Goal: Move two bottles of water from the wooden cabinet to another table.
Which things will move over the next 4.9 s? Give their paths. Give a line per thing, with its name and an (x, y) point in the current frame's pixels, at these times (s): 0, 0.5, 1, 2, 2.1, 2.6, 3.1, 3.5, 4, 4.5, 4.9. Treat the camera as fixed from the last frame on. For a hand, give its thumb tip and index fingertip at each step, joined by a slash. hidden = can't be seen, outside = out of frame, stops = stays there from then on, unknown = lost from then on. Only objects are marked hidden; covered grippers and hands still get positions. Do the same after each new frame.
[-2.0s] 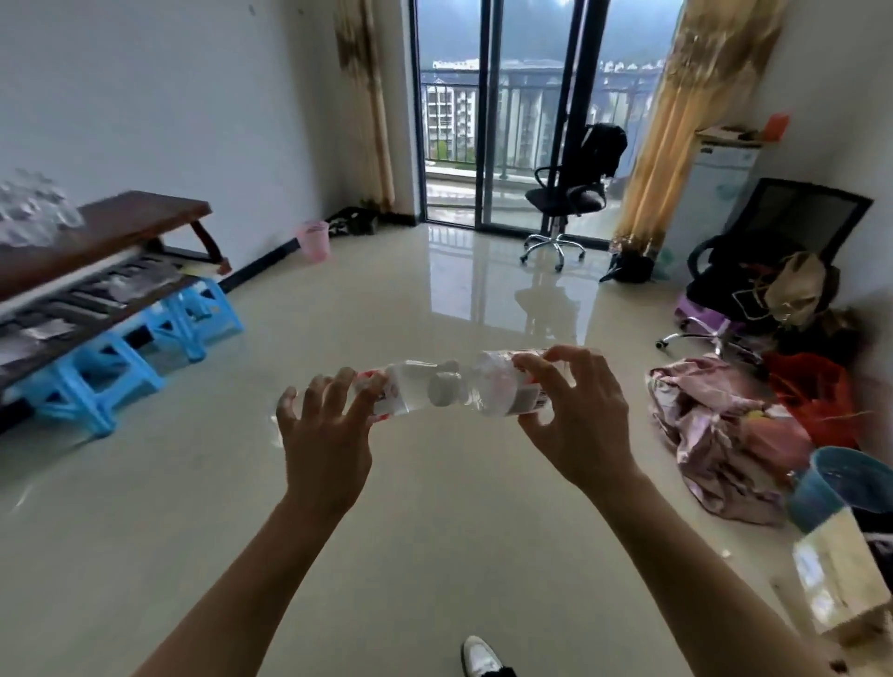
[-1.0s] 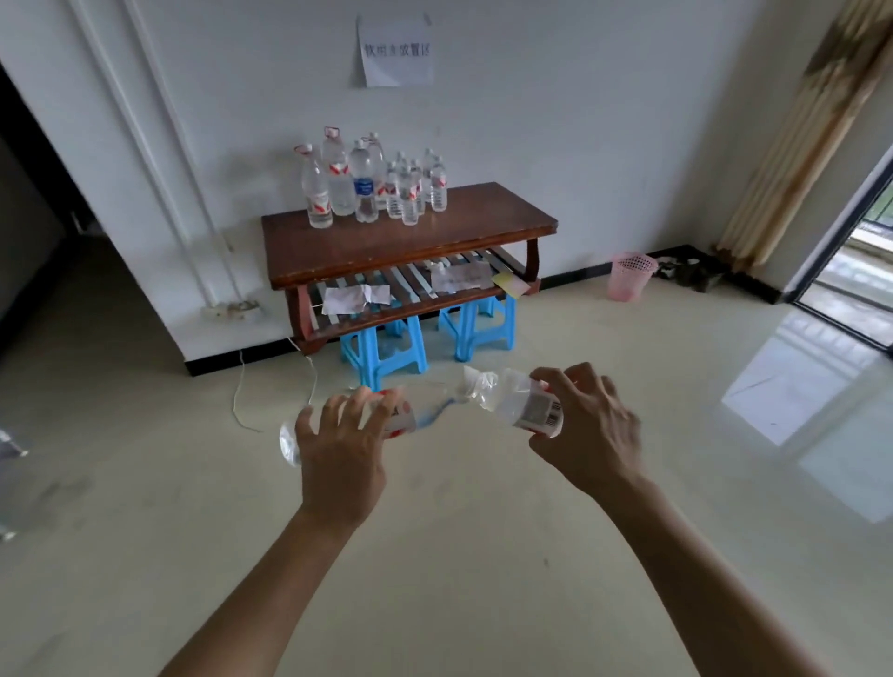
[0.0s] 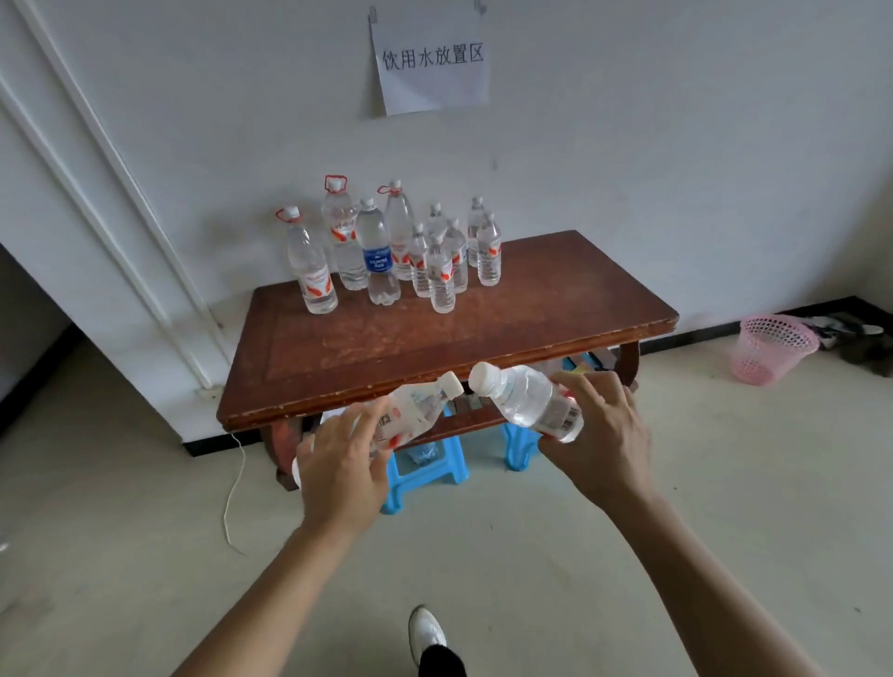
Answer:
small white-capped water bottle: (384, 423) (338, 295) (347, 280) (334, 284) (333, 284) hidden hidden hidden hidden hidden hidden
small white-capped water bottle: (530, 399) (447, 276) (398, 276) (375, 281) (375, 281) (375, 281) hidden hidden hidden hidden hidden
left hand: (384, 460)/(381, 405) (353, 306)/(323, 288) (358, 287)/(336, 275) (335, 291)/(326, 292) (332, 297)/(329, 305) (440, 239)/(470, 217) unknown
right hand: (538, 448)/(554, 381) (437, 303)/(455, 265) (389, 283)/(405, 264) (366, 284)/(392, 262) (377, 280)/(397, 259) (464, 313)/(505, 301) unknown

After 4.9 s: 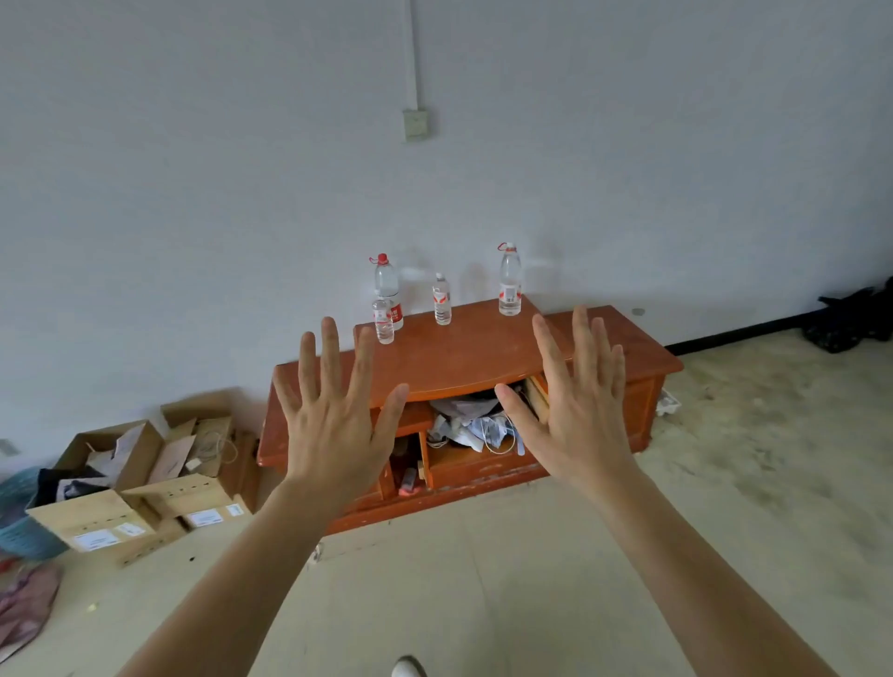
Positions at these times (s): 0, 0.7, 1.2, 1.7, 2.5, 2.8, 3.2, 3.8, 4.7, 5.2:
small white-capped water bottle: (384, 320) (384, 320) (384, 320) (384, 320) (387, 319) (368, 272) (339, 214) (188, 294) hidden hidden
small white-capped water bottle: (442, 300) (442, 300) (442, 300) (442, 300) (438, 307) (421, 257) (387, 175) (256, 204) outside hidden
left hand: (398, 386)/(362, 329) (419, 262)/(396, 239) (417, 241)/(387, 229) (402, 296)/(368, 290) (397, 315)/(375, 306) (380, 272)/(359, 262) (345, 222)/(334, 196) (196, 322)/(190, 262) unknown
right hand: (504, 385)/(546, 313) (465, 259)/(485, 229) (446, 235)/(458, 212) (432, 286)/(447, 266) (433, 310)/(443, 302) (418, 261)/(425, 250) (389, 188)/(394, 163) (264, 223)/(255, 185) outside unknown

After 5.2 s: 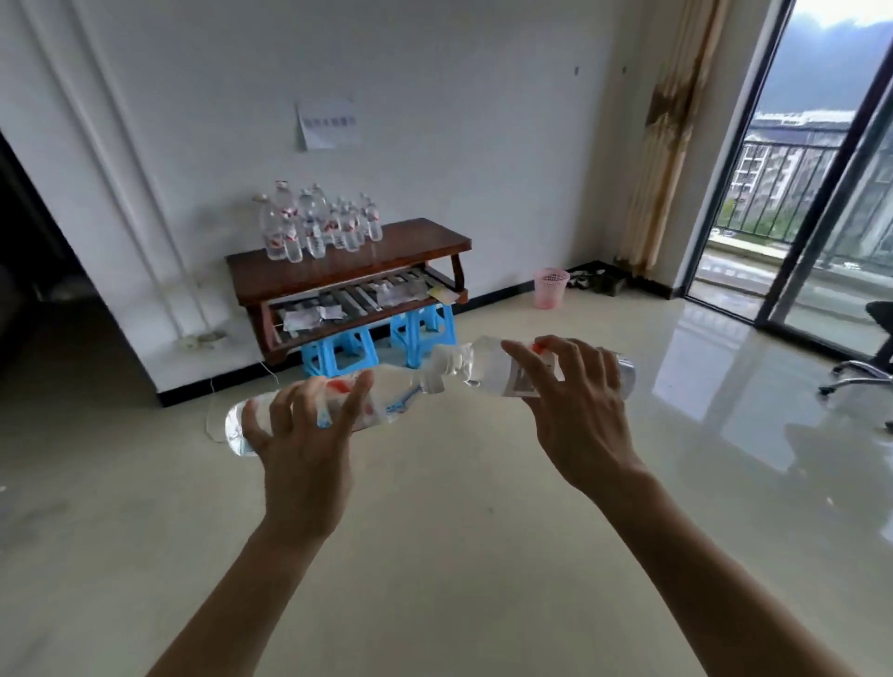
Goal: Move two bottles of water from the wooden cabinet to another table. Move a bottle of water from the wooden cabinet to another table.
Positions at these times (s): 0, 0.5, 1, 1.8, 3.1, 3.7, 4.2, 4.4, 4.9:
small white-capped water bottle: (332, 406) (308, 279) (317, 217) (319, 201) (305, 230) (306, 231) hidden hidden hidden
small white-capped water bottle: (530, 368) (429, 258) (397, 201) (364, 198) (337, 233) (332, 224) hidden hidden hidden
left hand: (331, 427)/(357, 366) (309, 304)/(317, 261) (315, 234)/(322, 206) (324, 211)/(310, 199) (311, 235)/(300, 232) (340, 242)/(333, 247) (434, 204)/(447, 190) (459, 201)/(476, 184) (546, 228)/(585, 219)
right hand: (531, 400)/(513, 338) (433, 280)/(420, 239) (402, 216)/(390, 188) (373, 212)/(367, 190) (336, 241)/(347, 232) (373, 222)/(385, 217) (435, 220)/(452, 215) (457, 219)/(473, 211) (490, 246)/(499, 228)

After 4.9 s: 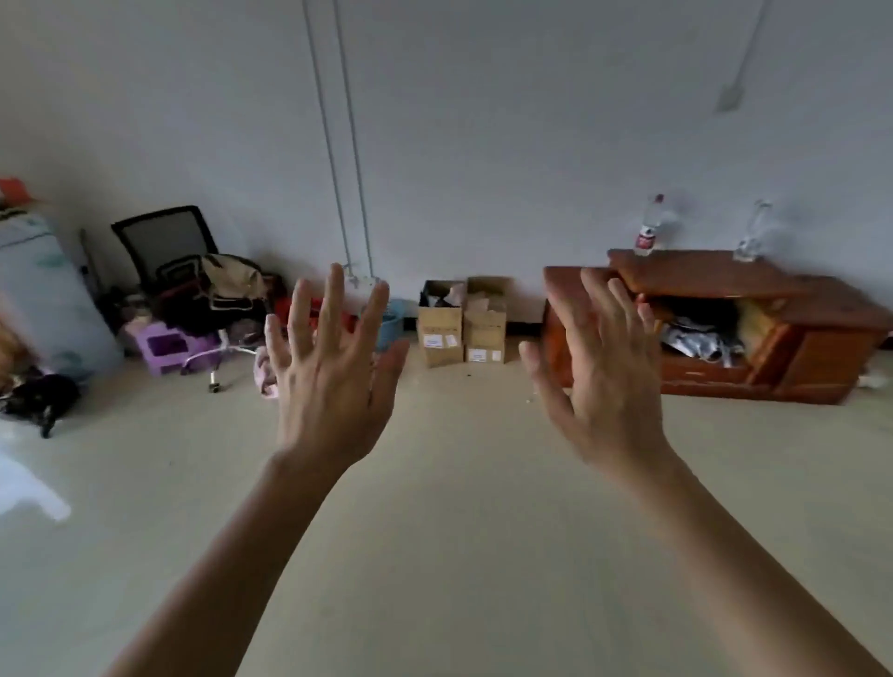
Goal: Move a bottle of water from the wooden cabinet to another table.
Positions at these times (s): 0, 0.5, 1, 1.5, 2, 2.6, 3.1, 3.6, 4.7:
large red-capped water bottle: (649, 226) (649, 226) (649, 226) (649, 226) (649, 226) (649, 226) (649, 226) (633, 229) (665, 271)
left hand: (396, 340)/(379, 289) (668, 256)/(655, 225) (676, 197)/(664, 179) (683, 172)/(676, 159) (703, 174)/(693, 160) (676, 177)/(664, 171) (665, 210)/(666, 196) (640, 224)/(639, 206) (658, 267)/(663, 254)
right hand: (532, 342)/(554, 280) (757, 266)/(793, 236) (736, 196)/(759, 173) (729, 178)/(751, 161) (740, 178)/(758, 162) (695, 187)/(709, 174) (666, 223)/(678, 214) (639, 236)/(640, 228) (678, 269)/(674, 255)

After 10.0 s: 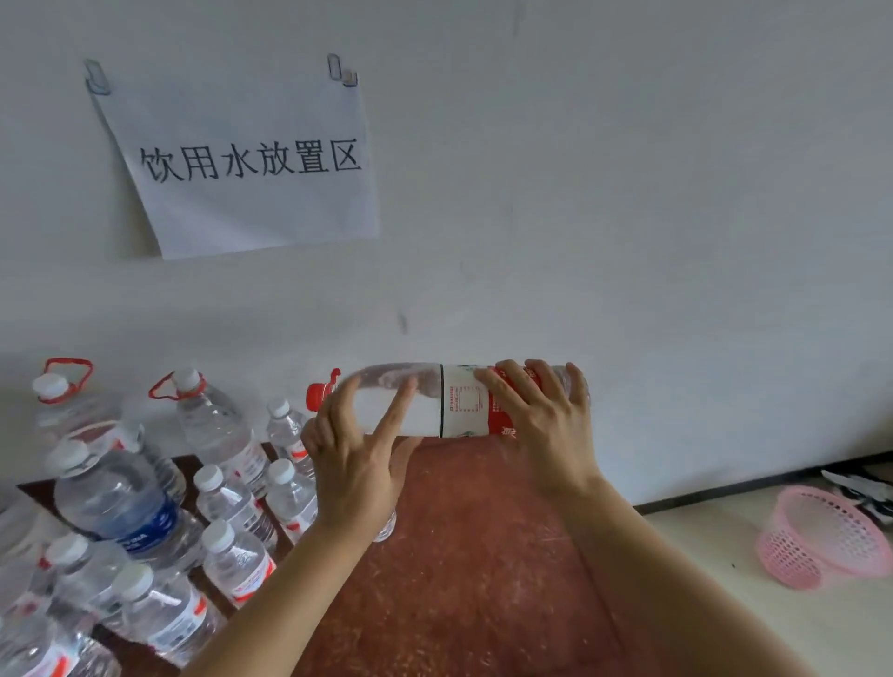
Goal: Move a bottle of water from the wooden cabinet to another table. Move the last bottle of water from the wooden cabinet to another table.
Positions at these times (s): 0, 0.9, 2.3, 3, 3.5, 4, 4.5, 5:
large red-capped water bottle: (446, 399) (440, 429) (453, 448) (453, 448) hidden hidden hidden hidden
left hand: (413, 429)/(401, 376) (436, 394)/(411, 394) (400, 381)/(383, 352) unknown
right hand: (496, 424)/(487, 370) (476, 463)/(486, 422) (497, 398)/(497, 384) unknown

